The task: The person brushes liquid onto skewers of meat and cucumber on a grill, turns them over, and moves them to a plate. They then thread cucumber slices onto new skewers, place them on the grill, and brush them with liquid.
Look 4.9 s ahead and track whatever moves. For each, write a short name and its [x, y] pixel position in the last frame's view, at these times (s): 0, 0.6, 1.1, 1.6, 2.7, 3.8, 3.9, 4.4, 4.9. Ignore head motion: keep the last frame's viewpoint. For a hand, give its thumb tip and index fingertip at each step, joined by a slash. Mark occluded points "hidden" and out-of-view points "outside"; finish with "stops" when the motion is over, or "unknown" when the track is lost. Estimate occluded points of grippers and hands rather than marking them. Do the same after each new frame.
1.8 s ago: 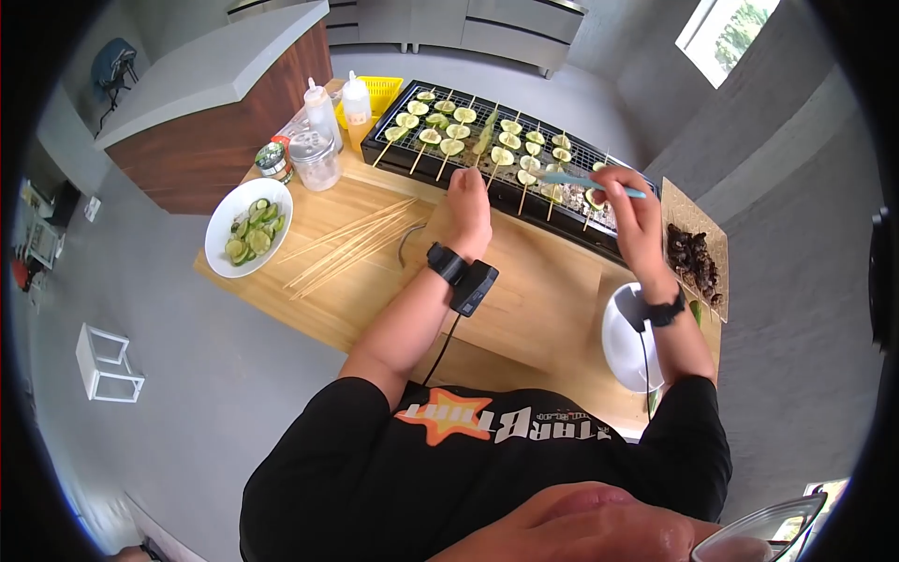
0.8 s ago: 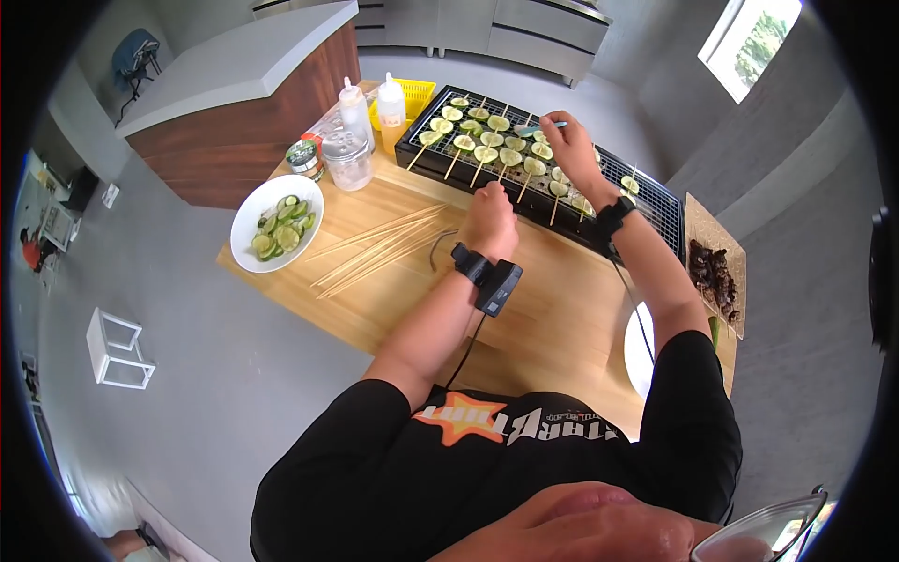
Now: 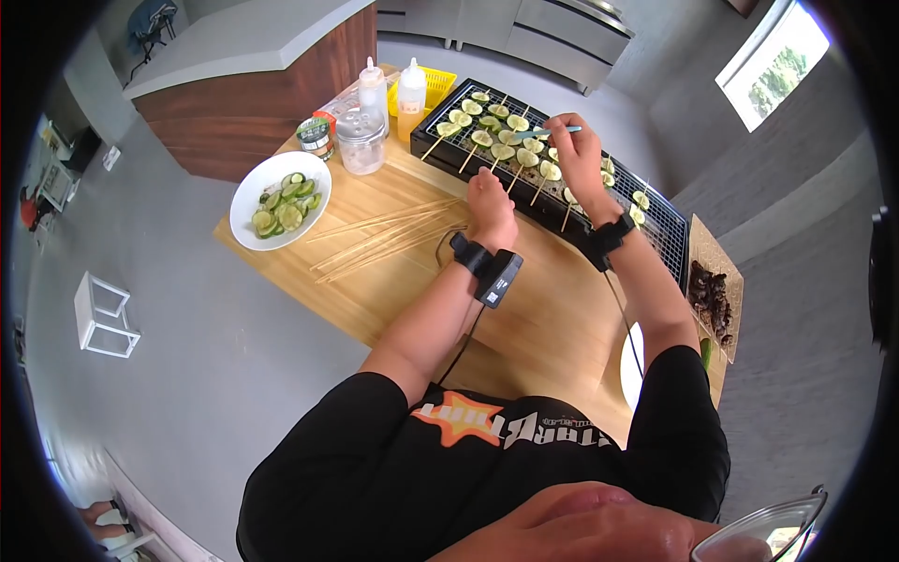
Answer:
light blue basting brush: [545, 132] [567, 130] [553, 127] [535, 117] [540, 114] [491, 106] [474, 118] [640, 237] [593, 350]
left hand: [482, 168]/[494, 178] [494, 162]/[496, 170] [492, 163]/[491, 174] [472, 158]/[490, 174] [477, 150]/[481, 157] [473, 159]/[474, 167] [473, 159]/[474, 168] [477, 157]/[480, 172] [496, 164]/[493, 179]
right hand: [552, 124]/[550, 127] [585, 122]/[577, 125] [557, 123]/[557, 126] [546, 114]/[542, 116] [555, 109]/[548, 112] [491, 102]/[493, 103] [485, 109]/[489, 109] [659, 273]/[659, 260] [590, 396]/[595, 380]

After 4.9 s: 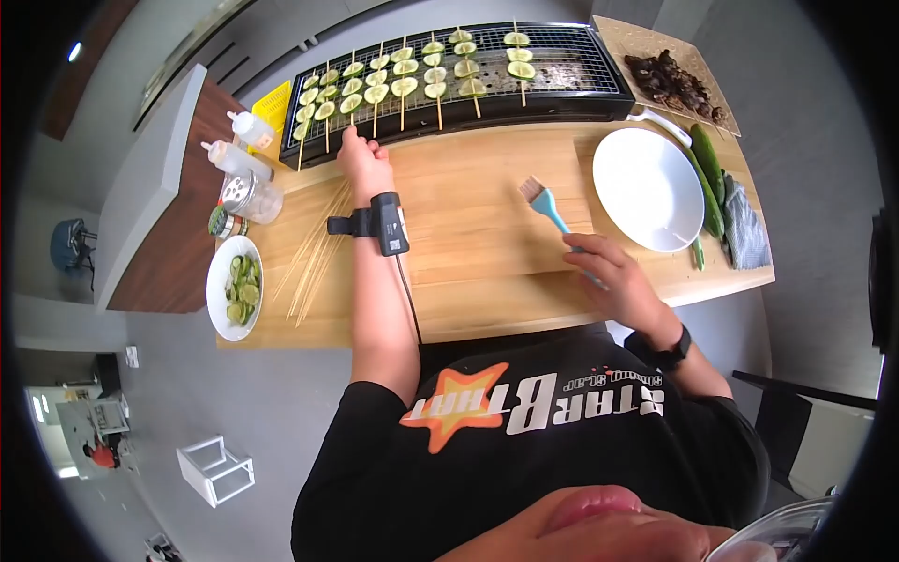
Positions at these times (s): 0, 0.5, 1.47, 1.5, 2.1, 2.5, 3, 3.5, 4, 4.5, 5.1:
light blue basting brush: [559, 225] [529, 210] [533, 219] stops
cucumber skewer: [377, 79] [372, 82] [369, 70] [372, 63] [628, 128] [648, 135] [641, 183] [643, 170] [638, 165] hidden hidden
cucumber skewer: [405, 69] [405, 69] [409, 59] [411, 58] [638, 134] [650, 141] [649, 179] [655, 160] [645, 160] hidden hidden
cucumber skewer: [520, 55] [520, 55] [520, 55] [520, 55] [520, 55] [520, 55] [520, 55] [520, 55] [520, 55] [520, 55] [501, 59]
left hand: [350, 125]/[357, 139] [387, 124]/[407, 130] [405, 106]/[413, 118] [408, 107]/[416, 120] [581, 202]/[582, 230] [558, 228]/[564, 235] [519, 210]/[523, 220] [520, 210]/[523, 219] [521, 211]/[524, 219] [522, 213]/[526, 219] [530, 217]/[532, 221]
right hand: [583, 279]/[572, 259] [552, 272]/[546, 249] [558, 274]/[554, 248] [559, 273]/[554, 247] [598, 189]/[569, 190] [661, 206]/[650, 222] [681, 230]/[682, 241] [690, 208]/[688, 210] [673, 193]/[674, 183] [513, 98]/[536, 112] [493, 103]/[514, 113]

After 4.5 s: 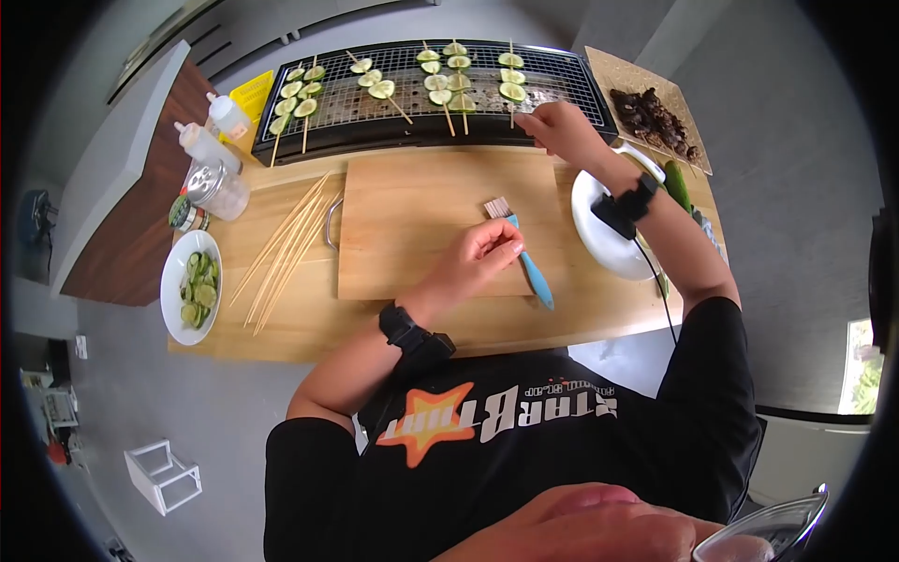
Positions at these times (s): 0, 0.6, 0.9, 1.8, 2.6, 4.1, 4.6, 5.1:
pair of cucumber skewers: [447, 79] [447, 79] [447, 79] [459, 90] [614, 206] [606, 210] stops
cucumber skewer: [511, 77] [517, 77] [485, 79] [499, 82] [642, 208] [633, 212] stops
left hand: [520, 246]/[522, 252] [526, 250]/[526, 254] [525, 251]/[525, 254] [525, 247]/[526, 250] [525, 247]/[525, 250] [508, 223]/[513, 238] [305, 137]/[271, 151] [323, 120]/[327, 133]
right hand: [520, 121]/[539, 139] [496, 122]/[515, 137] [481, 126]/[491, 147] [490, 135]/[489, 153] [655, 273]/[653, 297] [600, 298]/[604, 300] [591, 295]/[594, 300] [590, 293]/[592, 299]

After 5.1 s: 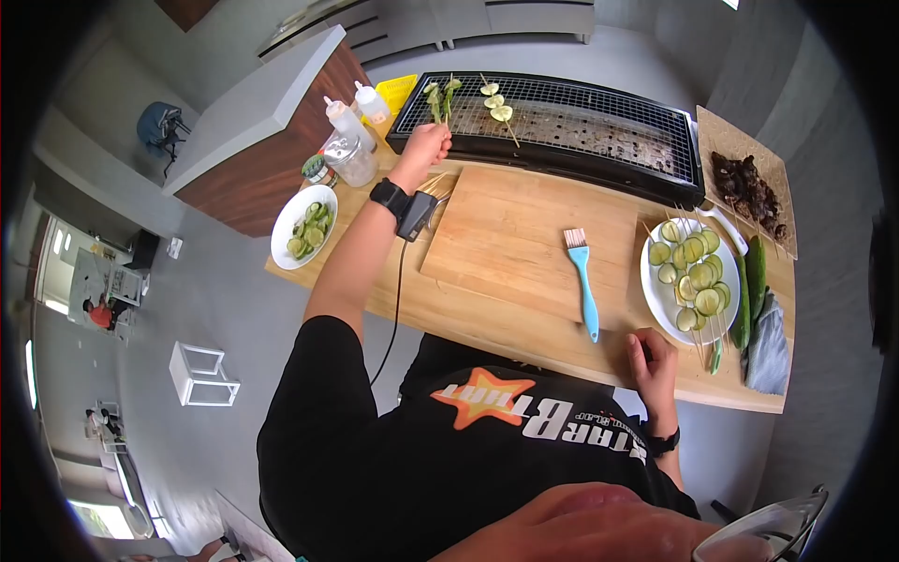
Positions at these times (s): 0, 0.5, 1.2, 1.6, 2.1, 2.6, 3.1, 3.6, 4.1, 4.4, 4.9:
cucumber skewer: [434, 101] [470, 106] [470, 110] [471, 111] [505, 108] [658, 215] [681, 241] [661, 254] [691, 257] stops
cucumber skewer: [448, 98] [486, 111] [488, 111] [489, 112] [523, 114] [669, 228] [692, 253] [677, 260] [705, 265] stops
cucumber skewer: [494, 101] [494, 101] [498, 105] [499, 108] [538, 112] [676, 230] [698, 255] [688, 255] [711, 265] stops
left hand: [447, 128]/[448, 139] [518, 145]/[525, 161] [512, 145]/[522, 158] [506, 147]/[513, 157] [536, 165]/[542, 175] [630, 306]/[631, 318] [643, 335]/[637, 336] [593, 278]/[601, 278] [546, 232]/[550, 237] [551, 236]/[550, 242] [551, 237]/[549, 243]
right hand: [631, 337]/[633, 344] [632, 337]/[633, 346] [629, 339]/[632, 344] [629, 339]/[632, 345] [631, 337]/[632, 340] [630, 304]/[633, 290] [650, 320]/[644, 318] [697, 325]/[695, 333] [723, 321]/[724, 324] [732, 312]/[734, 311] [754, 243]/[764, 240]

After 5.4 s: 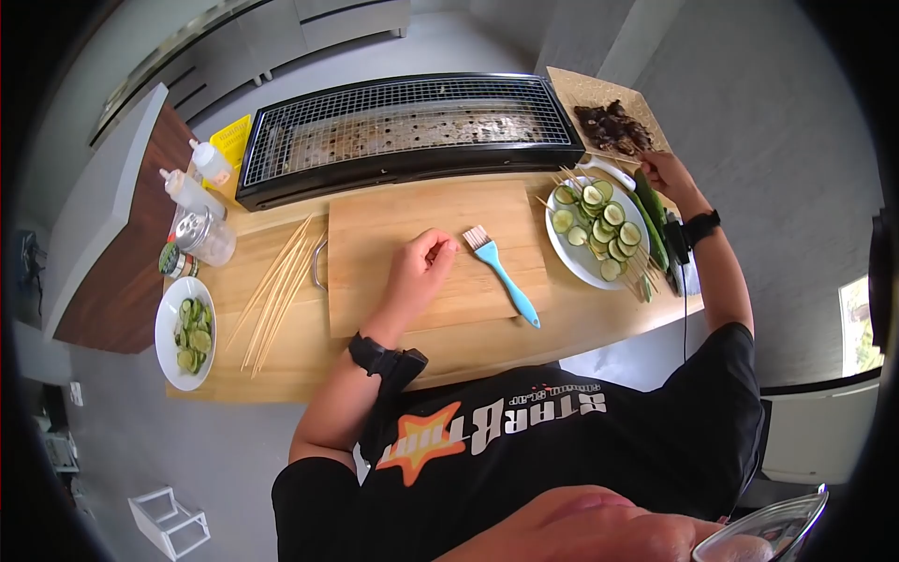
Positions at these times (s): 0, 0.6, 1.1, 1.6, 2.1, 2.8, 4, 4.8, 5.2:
meat skewer with pale end piece: [596, 126] [444, 105] [436, 109] stops
meat skewer: [615, 125] [470, 102] [463, 109] [466, 111] stops
meat skewer: hidden [596, 127] [596, 127] [596, 127] [596, 127] [514, 111] [499, 108] stops
meat skewer: hidden [617, 131] [617, 131] [617, 131] [617, 131] [617, 131] [621, 125] [526, 111] [526, 111]
right hand: [643, 150]/[637, 158] [477, 140]/[469, 148] [464, 147]/[455, 157] [488, 153]/[484, 171] [611, 154]/[630, 165] [529, 145]/[530, 158] [638, 155]/[643, 165] [583, 137]/[585, 146] [654, 161]/[657, 161]

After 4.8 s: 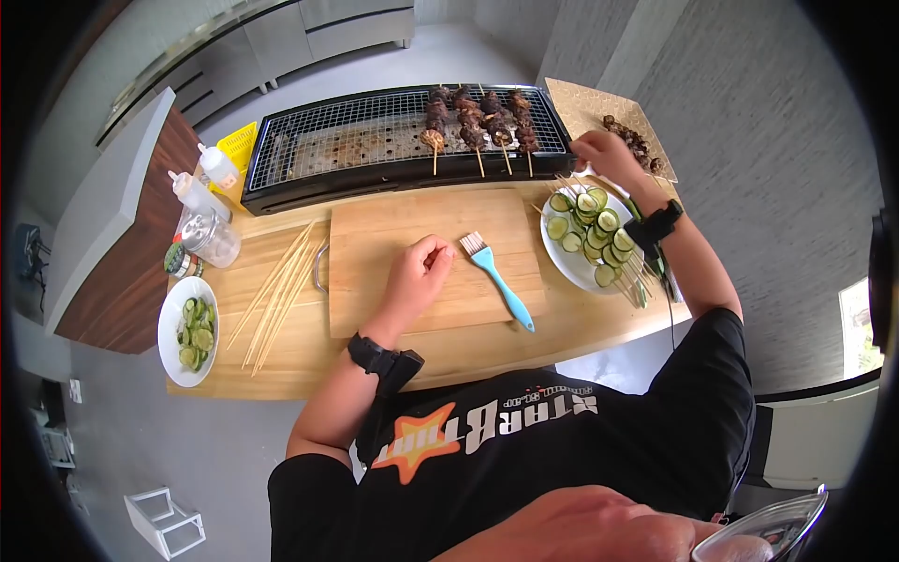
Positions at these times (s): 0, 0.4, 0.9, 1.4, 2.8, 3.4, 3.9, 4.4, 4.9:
light blue basting brush: [497, 280] [497, 280] [497, 280] [497, 280] [490, 289] [460, 145] [412, 108] [430, 86] [393, 129]
meat skewer: [628, 140] [628, 140] [622, 119] [407, 124] [397, 126] [389, 129] [382, 130] [385, 132] [348, 134]
left hand: [450, 250]/[449, 257] [450, 253]/[451, 258] [452, 252]/[450, 258] [447, 249]/[449, 256] [403, 173]/[418, 180] [406, 176]/[414, 183] [406, 175]/[413, 183] [405, 175]/[405, 196] [369, 176]/[385, 191]
right hand: [577, 145]/[579, 154] [650, 169]/[653, 169] [639, 161]/[638, 160] [430, 170]/[428, 182] [529, 323]/[504, 326] [461, 143]/[463, 134] [407, 109]/[408, 102] [424, 82]/[423, 81] [386, 121]/[383, 123]

